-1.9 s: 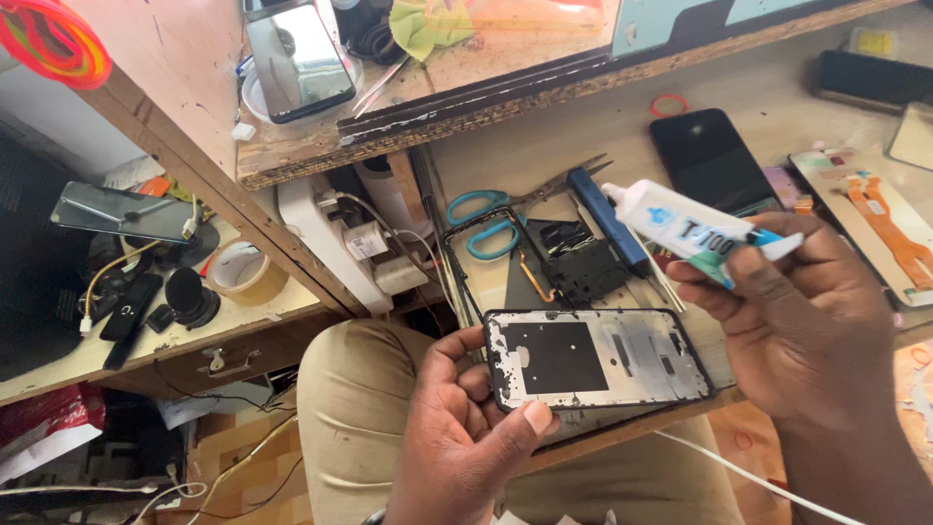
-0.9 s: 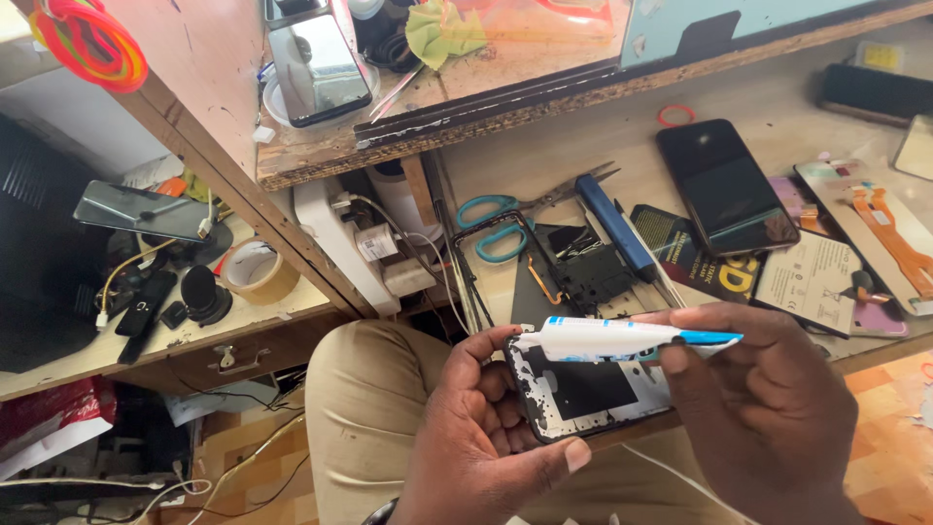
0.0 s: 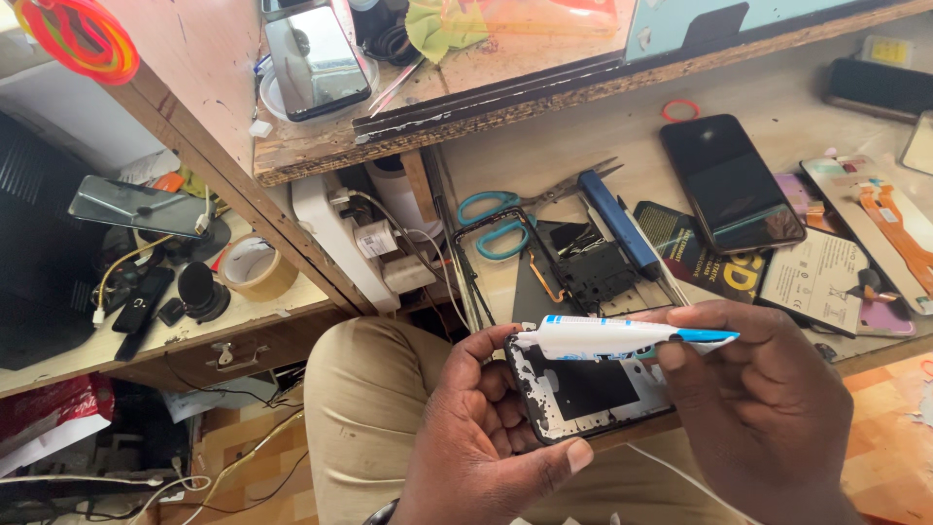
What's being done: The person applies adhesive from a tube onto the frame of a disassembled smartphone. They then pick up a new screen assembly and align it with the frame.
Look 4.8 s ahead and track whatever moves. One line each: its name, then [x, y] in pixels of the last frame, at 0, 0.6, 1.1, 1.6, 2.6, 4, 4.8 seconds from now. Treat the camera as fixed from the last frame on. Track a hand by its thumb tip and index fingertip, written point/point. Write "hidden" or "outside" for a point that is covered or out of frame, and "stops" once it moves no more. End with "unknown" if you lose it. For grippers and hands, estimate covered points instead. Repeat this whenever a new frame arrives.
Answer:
white and blue T-7000 glue tube: [624, 338] [620, 339] [624, 338] [631, 336] [654, 335] [689, 332] [710, 330]
right hand: [671, 352]/[682, 313] [669, 356]/[679, 321] [674, 356]/[683, 318] [676, 357]/[689, 320] [701, 354]/[712, 319] [733, 355]/[752, 321] [751, 351]/[771, 317]

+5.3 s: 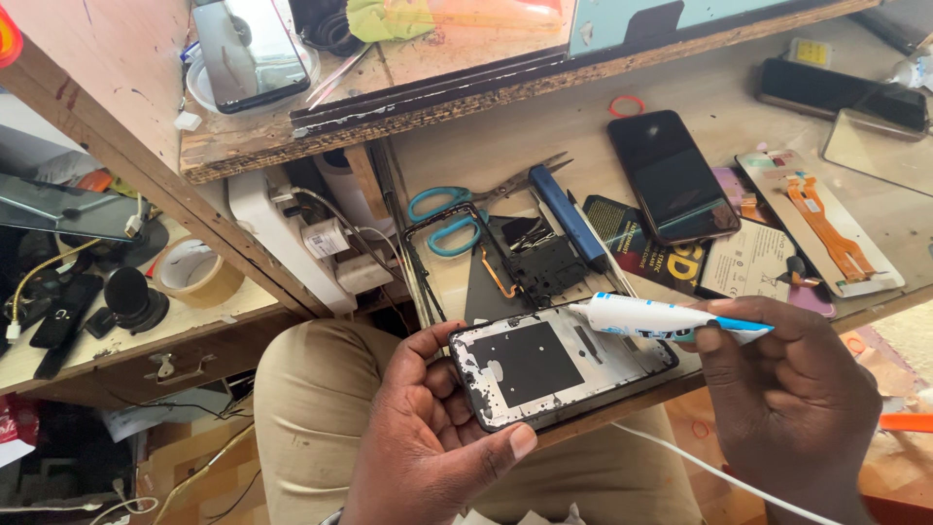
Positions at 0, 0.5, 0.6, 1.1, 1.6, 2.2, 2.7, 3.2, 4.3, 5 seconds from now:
bare silver and black phone frame: [563, 362] [562, 362] [561, 362] [562, 363] [560, 364] [556, 363] [555, 362] [511, 378] [461, 417] [463, 416]
white and blue T-7000 glue tube: [669, 318] [678, 318] [682, 316] [697, 315] [703, 315] [711, 313] [716, 310] [768, 293] [625, 354] [628, 367]
left hand: [524, 424]/[470, 322] [524, 426]/[470, 323] [524, 426]/[470, 323] [528, 420]/[469, 322] [526, 424]/[466, 327] [519, 428]/[462, 326] [522, 426]/[463, 325] [437, 445]/[407, 304] [341, 342]/[442, 328] [344, 340]/[449, 326]
right hand: [707, 336]/[724, 309] [721, 336]/[735, 308] [722, 335]/[738, 308] [740, 335]/[757, 307] [743, 334]/[762, 304] [751, 331]/[770, 301] [757, 331]/[775, 299] [814, 321]/[812, 285] [677, 345]/[677, 312] [674, 351]/[672, 313]

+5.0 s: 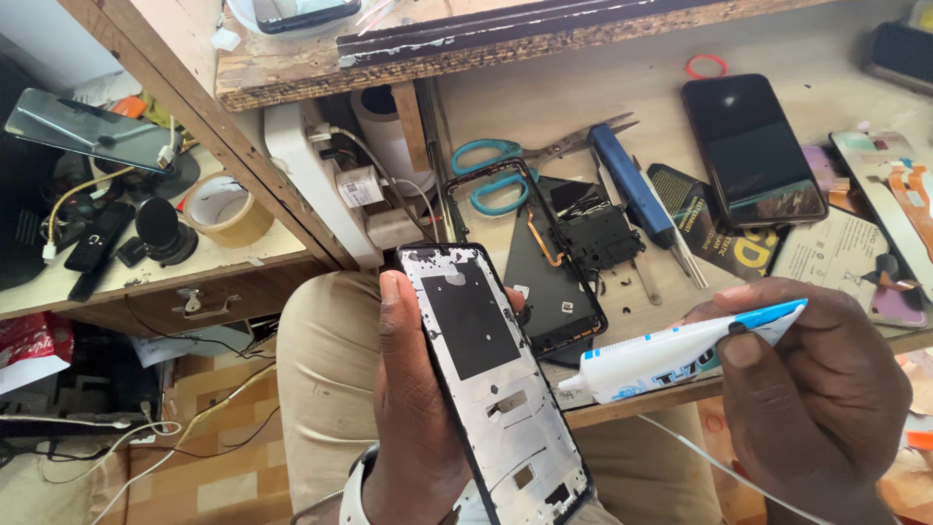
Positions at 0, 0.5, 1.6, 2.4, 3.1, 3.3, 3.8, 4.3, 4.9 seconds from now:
bare silver and black phone frame: [494, 384] [487, 383] [489, 379] [485, 377] [507, 202] [513, 195] [501, 208] [518, 229] [544, 230]
white and blue T-7000 glue tube: [679, 354] [682, 368] [692, 390] [699, 403] [731, 188] [750, 191] [705, 194] [770, 201] [773, 210]
left hand: [377, 289]/[488, 287] [373, 288]/[484, 289] [374, 288]/[489, 288] [370, 288]/[488, 288] [436, 230]/[409, 144] [473, 249]/[428, 136] [441, 245]/[427, 140] [445, 252]/[454, 157] [474, 242]/[469, 143]
right hand: [737, 343]/[740, 301] [745, 351]/[741, 311] [757, 368]/[737, 320] [762, 372]/[741, 326] [777, 216]/[777, 180] [791, 227]/[791, 184] [731, 224]/[740, 188] [815, 223]/[825, 200] [831, 234]/[840, 202]

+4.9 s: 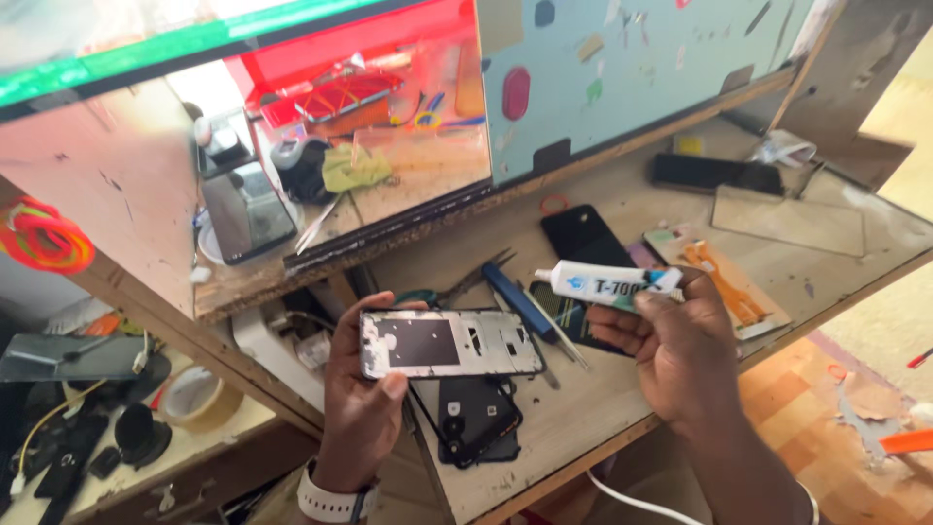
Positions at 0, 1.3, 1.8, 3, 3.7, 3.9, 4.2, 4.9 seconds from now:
bare silver and black phone frame: [450, 343] [530, 338] [538, 335] [480, 427] [539, 446] stops
white and blue T-7000 glue tube: [611, 284] [589, 271] [600, 267] [529, 315] [622, 307] [600, 329] [597, 343] [591, 346]
light blue sliding cabinet door: [641, 70] [641, 70] [624, 84] [338, 191] stops
left hand: [398, 367]/[386, 293] [394, 268]/[371, 227] [513, 84]/[476, 74] [450, 391]/[483, 389] [486, 450]/[495, 395] [467, 406]/[502, 381] [462, 399]/[505, 381] [460, 407]/[499, 384]
right hand: [649, 293]/[648, 270] [595, 318]/[626, 278] [604, 317]/[640, 282] [558, 354]/[571, 319] [647, 328]/[664, 296] [628, 334]/[647, 314] [625, 336]/[642, 319] [622, 344]/[638, 325]

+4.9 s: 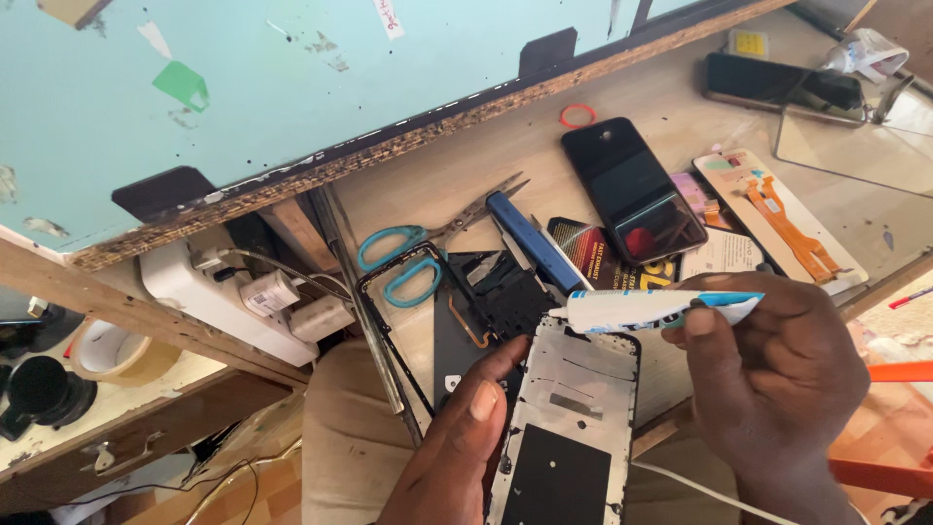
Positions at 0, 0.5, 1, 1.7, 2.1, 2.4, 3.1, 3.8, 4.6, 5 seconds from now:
bare silver and black phone frame: [569, 436] [565, 438] [565, 437] [561, 440] [562, 442] [564, 438] [561, 441] [553, 437] stops
white and blue T-7000 glue tube: [653, 309] [655, 313] [656, 316] [683, 305] [653, 311] [642, 311] [653, 314] [661, 315] [667, 313] [672, 313]
left hand: [475, 388]/[516, 349] [475, 388]/[511, 355] [485, 397]/[510, 361] [468, 391]/[506, 342] [478, 400]/[496, 353] [489, 395]/[495, 351] [490, 398]/[496, 350] [471, 399]/[487, 343] [464, 395]/[479, 353] [452, 389]/[481, 342]
right hand: [702, 309]/[725, 283] [702, 310]/[727, 290] [703, 315]/[725, 290] [733, 305]/[750, 296] [703, 315]/[726, 285] [693, 318]/[714, 290] [702, 315]/[723, 291] [708, 315]/[731, 290] [715, 313]/[738, 291] [717, 313]/[739, 292]

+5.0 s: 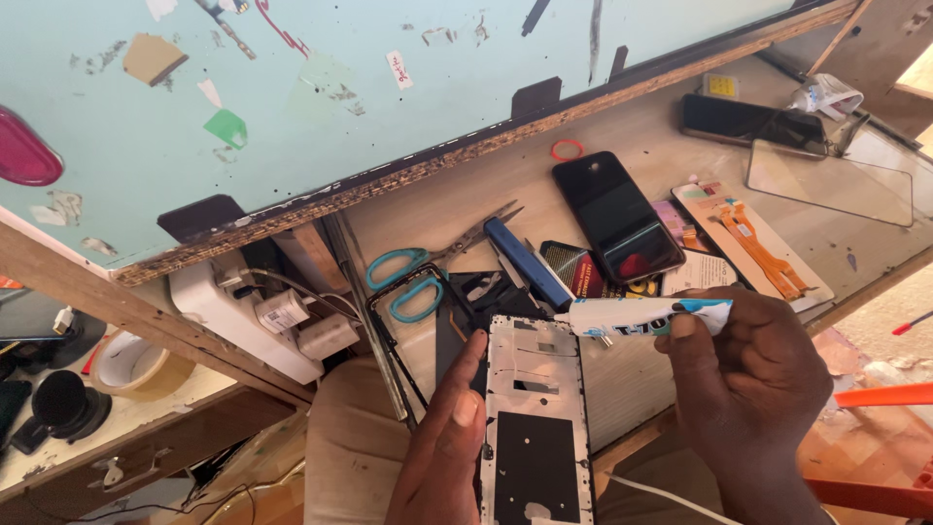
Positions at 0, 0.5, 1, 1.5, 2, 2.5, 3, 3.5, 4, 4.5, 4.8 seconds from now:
white and blue T-7000 glue tube: [644, 316] [647, 315] [649, 314] [653, 316] [655, 319] [659, 322] [659, 328] [664, 333] stops
left hand: [452, 382]/[478, 346] [464, 396]/[469, 359] [462, 400]/[461, 343] [479, 424]/[464, 345] [477, 418]/[459, 346] [475, 418]/[461, 341] [481, 411]/[458, 345] [483, 417]/[462, 341] [481, 414]/[461, 340] [482, 419]/[463, 338] [482, 422]/[465, 337]
right hand: [682, 315]/[700, 297] [689, 311]/[705, 296] [691, 312]/[707, 300] [694, 313]/[712, 298] [695, 315]/[713, 301] [701, 316]/[716, 311] [703, 320]/[721, 306] [709, 325]/[722, 317] stops

